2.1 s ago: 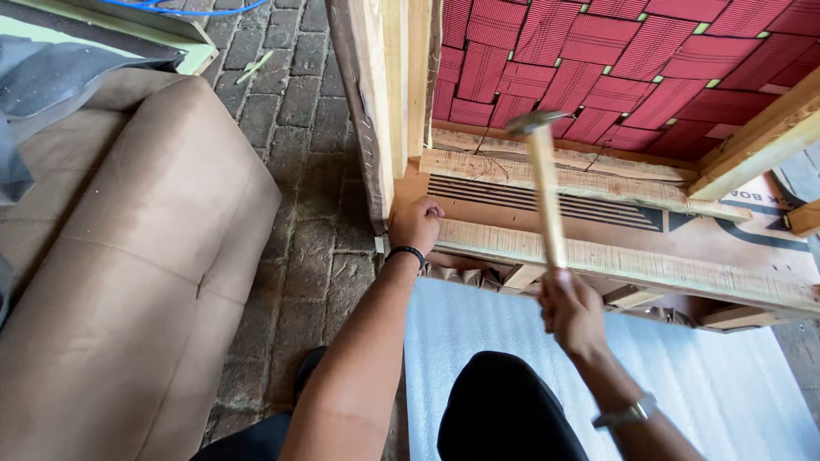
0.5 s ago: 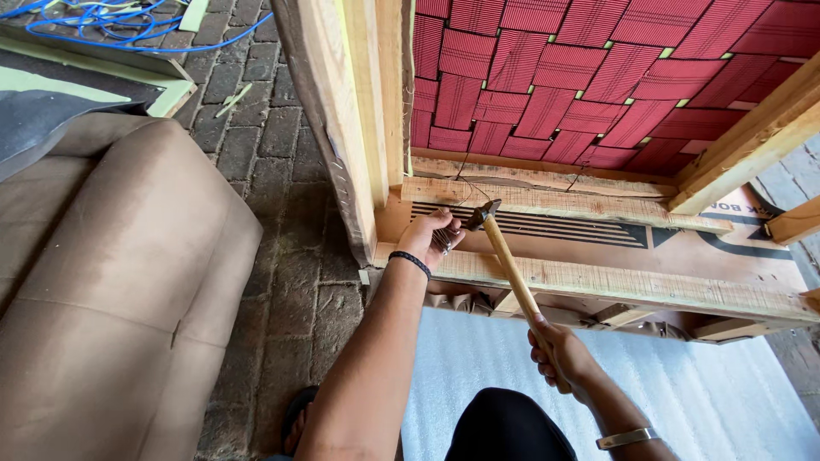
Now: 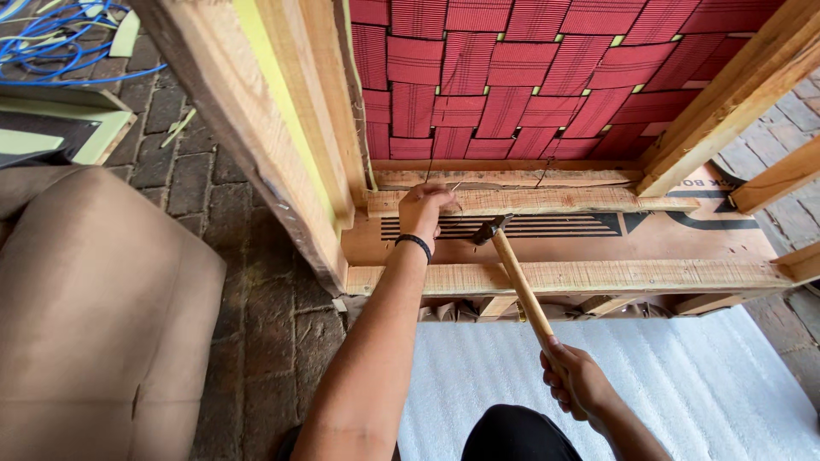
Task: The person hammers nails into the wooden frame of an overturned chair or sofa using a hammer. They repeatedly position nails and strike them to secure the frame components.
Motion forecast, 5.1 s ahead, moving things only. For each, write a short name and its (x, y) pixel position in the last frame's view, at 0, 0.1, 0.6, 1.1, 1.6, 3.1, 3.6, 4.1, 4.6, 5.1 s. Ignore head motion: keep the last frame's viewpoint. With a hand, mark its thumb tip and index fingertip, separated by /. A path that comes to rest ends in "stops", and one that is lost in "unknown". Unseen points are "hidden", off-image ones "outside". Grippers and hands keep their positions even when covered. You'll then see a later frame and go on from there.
wooden-handled hammer: (525, 295) (524, 295) (555, 268) (543, 235) (527, 246) (508, 254) (519, 249) (516, 242) (542, 222) (613, 208)
single metal nail: (455, 188) (459, 184) (483, 191) (484, 193) (482, 191) hidden hidden hidden hidden hidden
left hand: (448, 194)/(441, 187) (454, 190)/(458, 184) (485, 193)/(482, 192) (485, 196)/(481, 195) (480, 191)/(478, 194) (412, 222)/(420, 218) (412, 225)/(421, 221) (410, 222)/(418, 218) stops
right hand: (550, 335)/(550, 368) (553, 338)/(546, 369) (552, 350)/(552, 347) (558, 291)/(539, 316) (547, 295)/(537, 325) (536, 280)/(530, 311) (565, 266)/(538, 305) (550, 272)/(533, 309) (545, 278)/(536, 309) (591, 255)/(570, 288)

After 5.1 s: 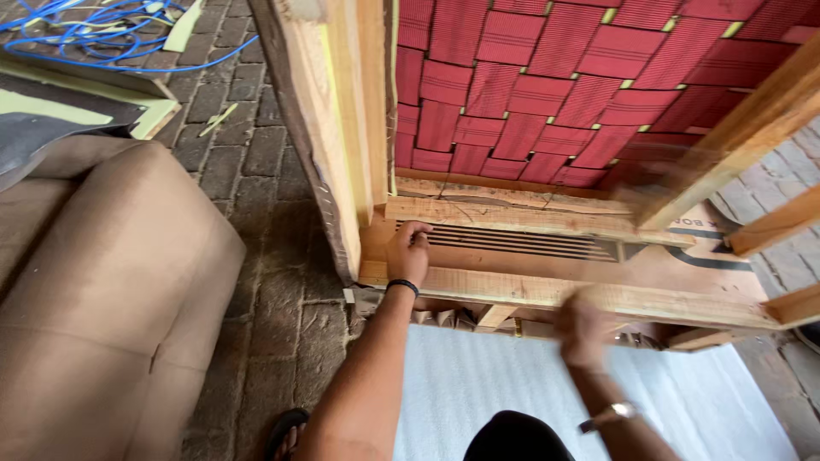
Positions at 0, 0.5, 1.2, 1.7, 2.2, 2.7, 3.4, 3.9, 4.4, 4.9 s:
wooden-handled hammer: (612, 237) (726, 328) (536, 259) (517, 259) (538, 244) (705, 312) (546, 318) (553, 312) (578, 292) (592, 284)
bunch of dark nails: hidden hidden hidden hidden hidden hidden (466, 264) (501, 219) hidden hidden
left hand: (420, 234)/(427, 230) (423, 234)/(428, 231) (425, 233)/(429, 229) (425, 237)/(430, 235) (423, 234)/(428, 231) (422, 236)/(429, 233) (466, 239)/(469, 240) (515, 218)/(513, 222) (541, 225)/(541, 220) (540, 226)/(542, 223)
right hand: (589, 278)/(567, 308) (654, 283)/(614, 303) (550, 302)/(537, 332) (550, 282)/(542, 320) (561, 277)/(549, 309) (595, 287)/(568, 319) (563, 363)/(562, 391) (565, 355)/(559, 384) (594, 353)/(575, 370) (598, 327)/(582, 341)

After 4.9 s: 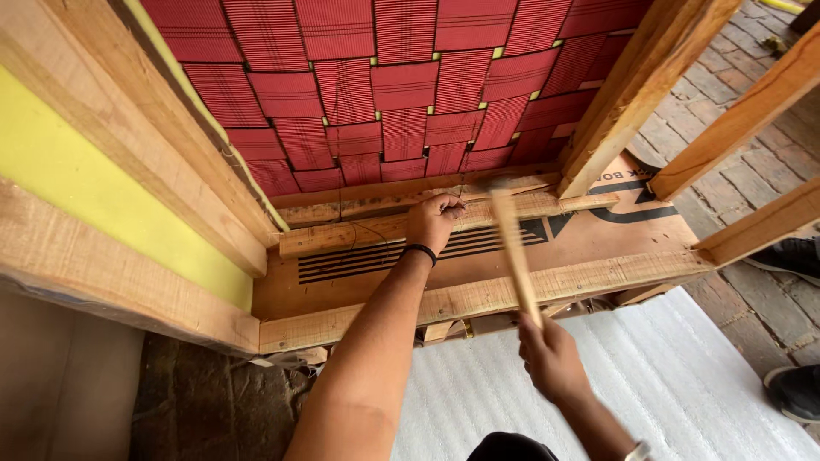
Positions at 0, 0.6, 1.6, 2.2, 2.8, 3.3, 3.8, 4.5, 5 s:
wooden-handled hammer: (518, 265) (637, 242) (645, 216) (771, 260) (807, 333) (796, 320) (760, 232) outside (803, 338)
left hand: (459, 209)/(461, 206) (424, 221)/(427, 221) (403, 238)/(405, 237) stops
right hand: (532, 311)/(521, 328) (617, 324)/(586, 344) (652, 330)/(606, 329) (755, 322)/(683, 322) (790, 318)/(708, 313) (752, 315)/(710, 316) (682, 301)/(642, 318) outside/(724, 329) (794, 338)/(714, 327)

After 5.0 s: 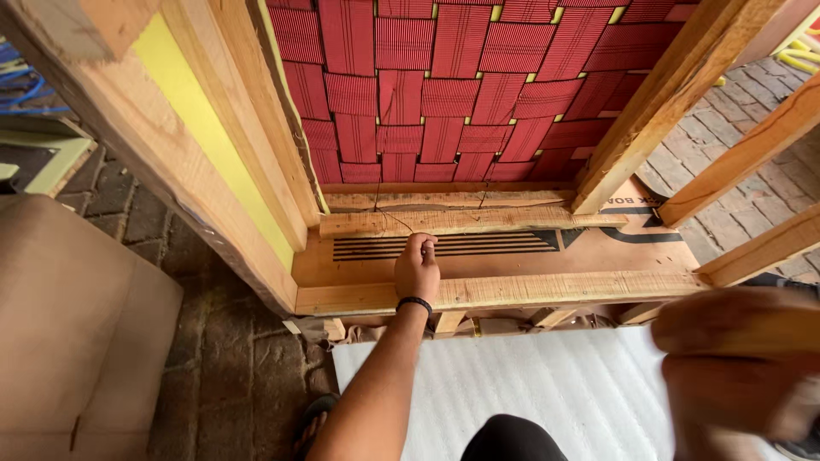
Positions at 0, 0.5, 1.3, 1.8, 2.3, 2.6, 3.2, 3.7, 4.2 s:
wooden-handled hammer: (775, 338) (641, 245) (755, 328) (754, 341) (546, 320) (582, 326) (587, 303) (584, 269) (586, 277)
single metal nail: hidden hidden hidden hidden hidden (505, 250) (553, 215) stops
left hand: (429, 240)/(430, 239) (430, 241)/(427, 239) (438, 241)/(427, 240) (433, 252)/(428, 245) (453, 235)/(459, 234) (509, 231)/(509, 225) (549, 218)/(544, 217) (549, 220)/(543, 222) (547, 224)/(542, 222)
right hand: (768, 338)/(700, 326) (642, 334)/(603, 336) (706, 288)/(648, 307) (748, 343)/(679, 331) (569, 360)/(567, 395) (599, 367)/(591, 402) (605, 361)/(582, 382) (593, 317)/(579, 344) (594, 327)/(584, 359)

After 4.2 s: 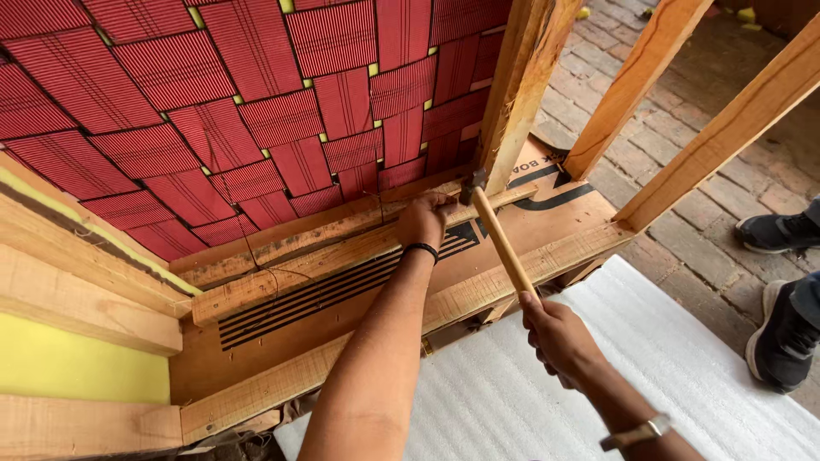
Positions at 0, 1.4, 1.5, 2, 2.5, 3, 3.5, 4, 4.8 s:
wooden-handled hammer: (505, 252) (790, 257) (793, 285) (794, 281) (797, 244) (595, 216) (552, 246) (530, 257) (751, 276)
left hand: (454, 205)/(449, 204) (405, 256)/(410, 251) (404, 257)/(409, 252) (405, 259)/(412, 254) (408, 259)/(414, 256) (407, 259)/(412, 254) (410, 263)/(413, 254) stops
right hand: (526, 303)/(527, 339) (706, 262)/(669, 294) (686, 233)/(658, 277) (790, 290)/(703, 285) (746, 290)/(684, 295) (614, 301)/(586, 316) (571, 308)/(561, 332) (545, 307)/(540, 338) (714, 306)/(646, 301)

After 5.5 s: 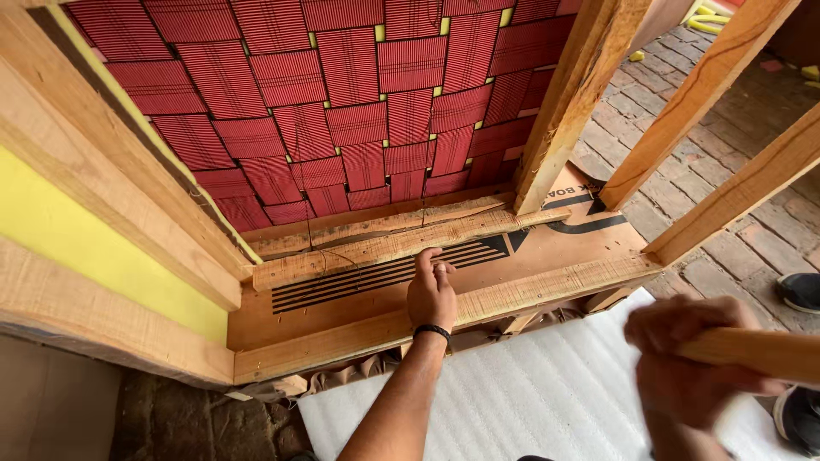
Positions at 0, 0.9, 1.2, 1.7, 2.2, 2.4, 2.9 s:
wooden-handled hammer: (762, 352) (550, 320) (544, 323) (596, 306) (611, 275) (609, 267) (612, 268)
single metal nail: hidden hidden hidden (542, 219) (561, 214) stops
left hand: (438, 264)/(438, 252) (464, 256)/(465, 260) (500, 248)/(496, 250) (544, 219)/(539, 214) (561, 215)/(555, 210) stops
right hand: (743, 346)/(673, 344) (558, 362)/(561, 396) (551, 364)/(549, 396) (591, 361)/(585, 378) (616, 332)/(600, 350) (617, 325)/(600, 343) (625, 324)/(603, 339)

